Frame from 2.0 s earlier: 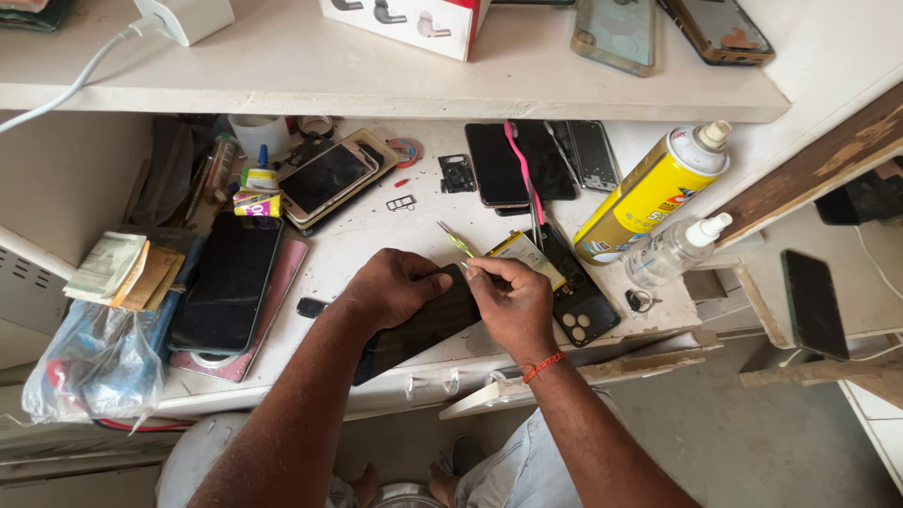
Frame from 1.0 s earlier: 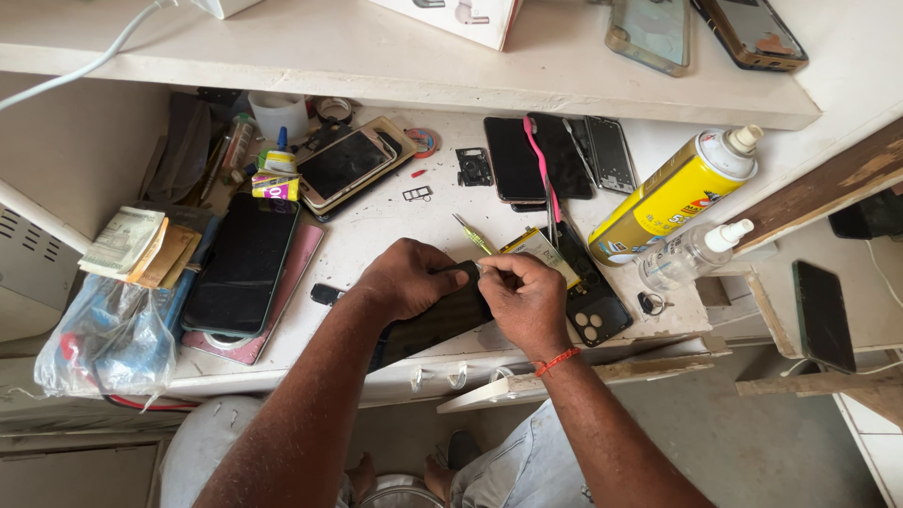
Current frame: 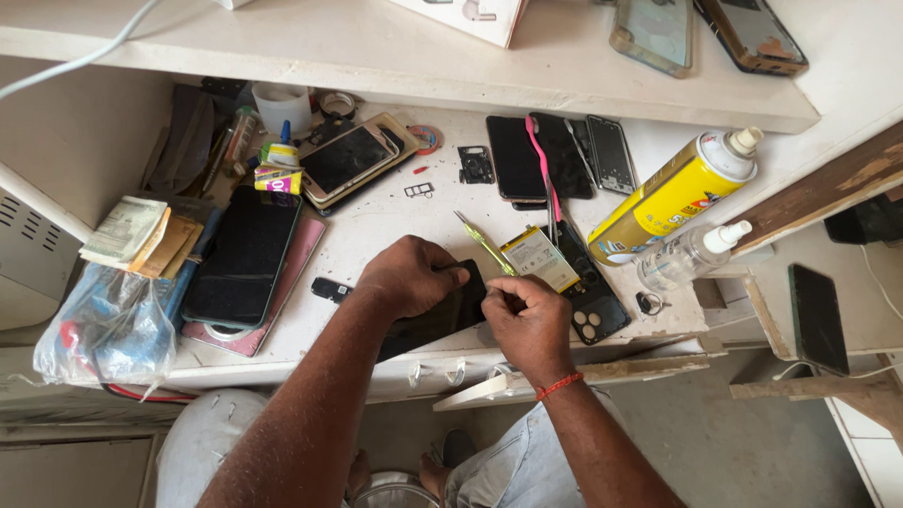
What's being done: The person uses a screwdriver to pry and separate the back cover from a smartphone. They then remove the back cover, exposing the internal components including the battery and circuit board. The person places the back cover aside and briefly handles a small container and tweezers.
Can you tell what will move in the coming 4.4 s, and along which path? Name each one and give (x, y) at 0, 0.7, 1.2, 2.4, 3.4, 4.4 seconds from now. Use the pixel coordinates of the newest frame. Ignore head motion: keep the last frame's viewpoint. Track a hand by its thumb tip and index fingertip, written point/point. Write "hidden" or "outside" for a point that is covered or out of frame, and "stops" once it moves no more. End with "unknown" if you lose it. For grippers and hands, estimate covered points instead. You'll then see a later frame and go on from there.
small thin metal pry blade: (487, 286) (481, 271) (477, 260) (480, 261) (492, 288) (497, 310)
right hand: (490, 293)/(490, 284) (507, 314)/(506, 308) (484, 265)/(482, 257) (486, 268)/(483, 263) (497, 291)/(492, 287) (503, 309)/(501, 305)

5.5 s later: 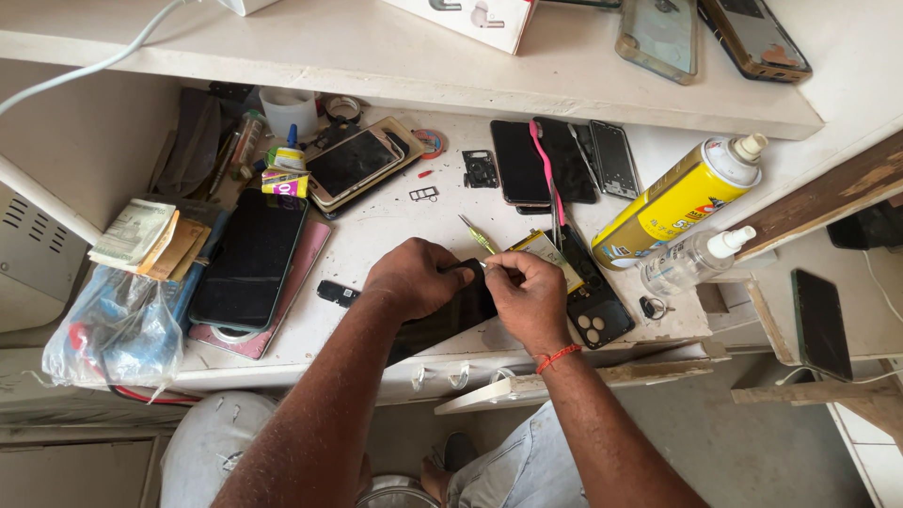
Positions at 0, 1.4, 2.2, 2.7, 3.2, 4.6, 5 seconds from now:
small thin metal pry blade: (483, 264) (481, 258) (481, 258) (481, 259) (482, 261) (492, 286) (499, 300)
right hand: (491, 268)/(487, 263) (489, 263)/(485, 260) (489, 263)/(486, 259) (489, 265)/(486, 260) (488, 265)/(485, 262) (496, 286)/(493, 283) (502, 303)/(501, 298)

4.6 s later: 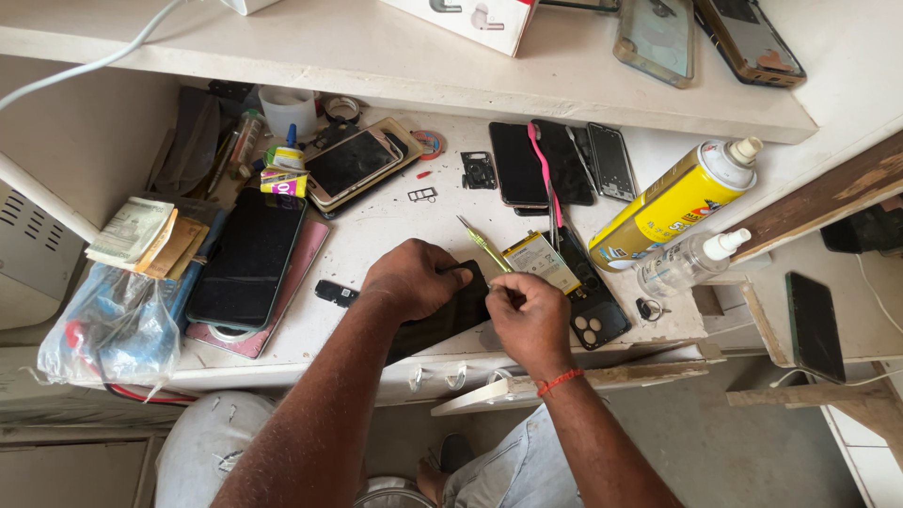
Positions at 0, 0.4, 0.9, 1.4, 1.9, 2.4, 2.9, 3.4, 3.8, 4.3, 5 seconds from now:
small thin metal pry blade: (490, 286) (497, 301) (500, 308) (491, 281) (482, 254) (479, 255) (485, 267) (493, 290) (488, 276) (482, 261) (488, 271)
right hand: (494, 287)/(491, 284) (500, 304)/(498, 298) (503, 311)/(503, 304) (508, 335)/(505, 328) (490, 259)/(486, 257) (487, 260)/(483, 256) (491, 271)/(487, 267) (500, 294)/(496, 290) (511, 325)/(507, 320) (486, 266)/(484, 263) (493, 264)/(491, 272)

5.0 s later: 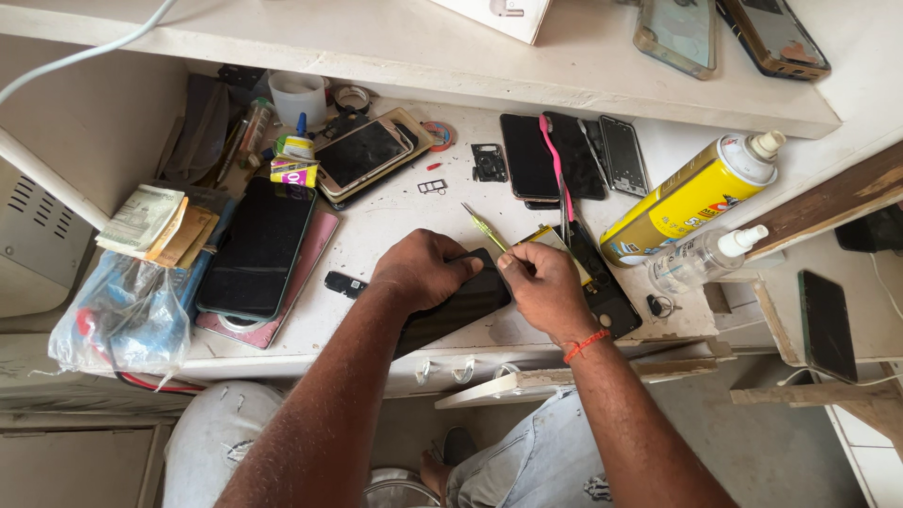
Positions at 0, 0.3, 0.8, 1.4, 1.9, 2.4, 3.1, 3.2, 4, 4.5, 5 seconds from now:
small thin metal pry blade: (497, 265) (501, 267) (504, 265) (516, 264) (562, 260) (522, 254) (497, 273) (499, 272) (515, 270) (535, 260) (537, 258)
right hand: (502, 258)/(499, 266) (506, 261)/(502, 269) (514, 260)/(510, 269) (531, 258)/(526, 262) (563, 247)/(560, 254) (532, 252)/(528, 267) (503, 275)/(507, 277) (505, 272)/(511, 280) (527, 259)/(524, 272) (538, 251)/(532, 261) (539, 251)/(537, 260)

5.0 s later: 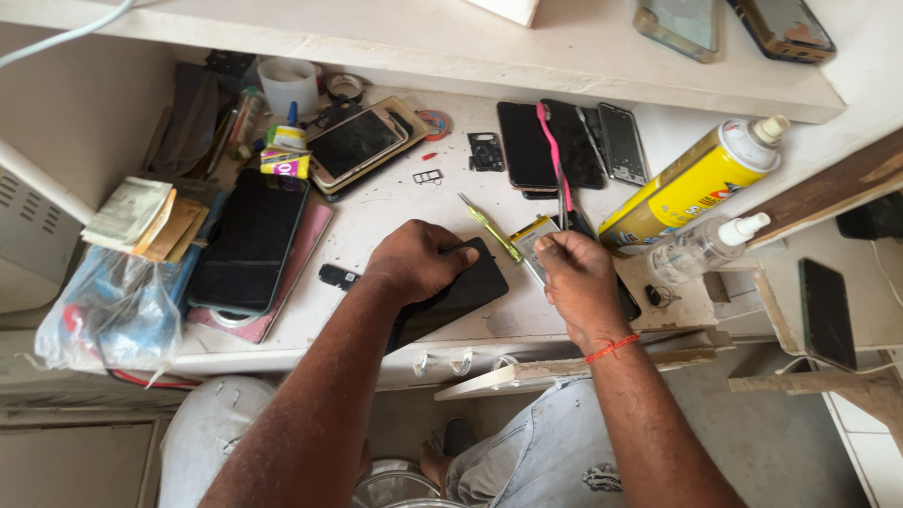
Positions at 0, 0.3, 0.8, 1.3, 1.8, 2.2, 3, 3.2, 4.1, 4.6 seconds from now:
small thin metal pry blade: (535, 248) (532, 249) (530, 247) (548, 231) (518, 243) (494, 251) (479, 241) (485, 243) (507, 253) (481, 243)
right hand: (538, 242)/(535, 251) (536, 242)/(532, 253) (532, 244)/(527, 251) (550, 228)/(541, 238) (584, 212)/(575, 221) (501, 255)/(496, 253) (490, 235)/(483, 233) (515, 201)/(515, 205) (515, 260)/(507, 252) (489, 247)/(484, 241)

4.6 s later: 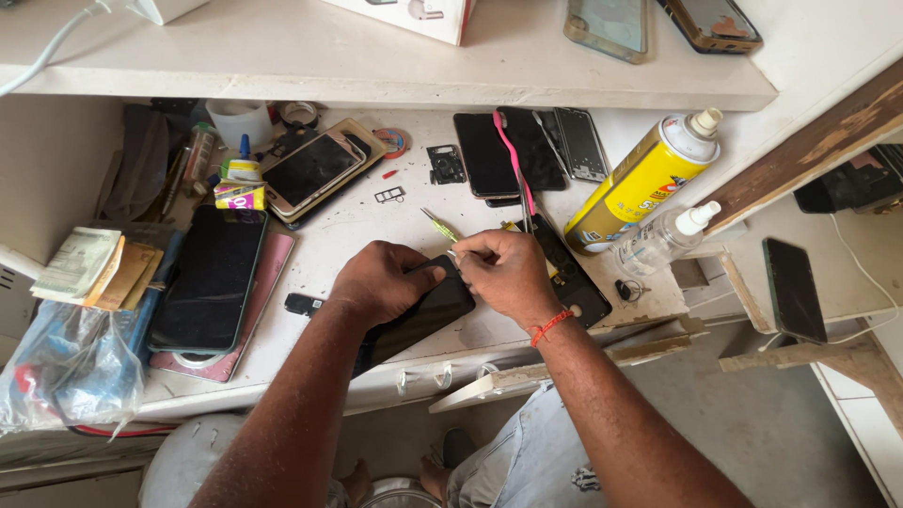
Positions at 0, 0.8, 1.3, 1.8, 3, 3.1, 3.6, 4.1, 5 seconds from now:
small thin metal pry blade: (453, 254) (453, 257) (453, 258) (449, 260) (468, 295) (470, 299) (462, 275) (455, 251) (455, 257)
right hand: (460, 257)/(456, 251) (463, 259)/(456, 253) (462, 261)/(457, 253) (455, 262)/(454, 259) (472, 296)/(470, 294) (475, 300)/(473, 298) (476, 331)/(475, 331) (462, 257)/(459, 250) (461, 260)/(455, 253)

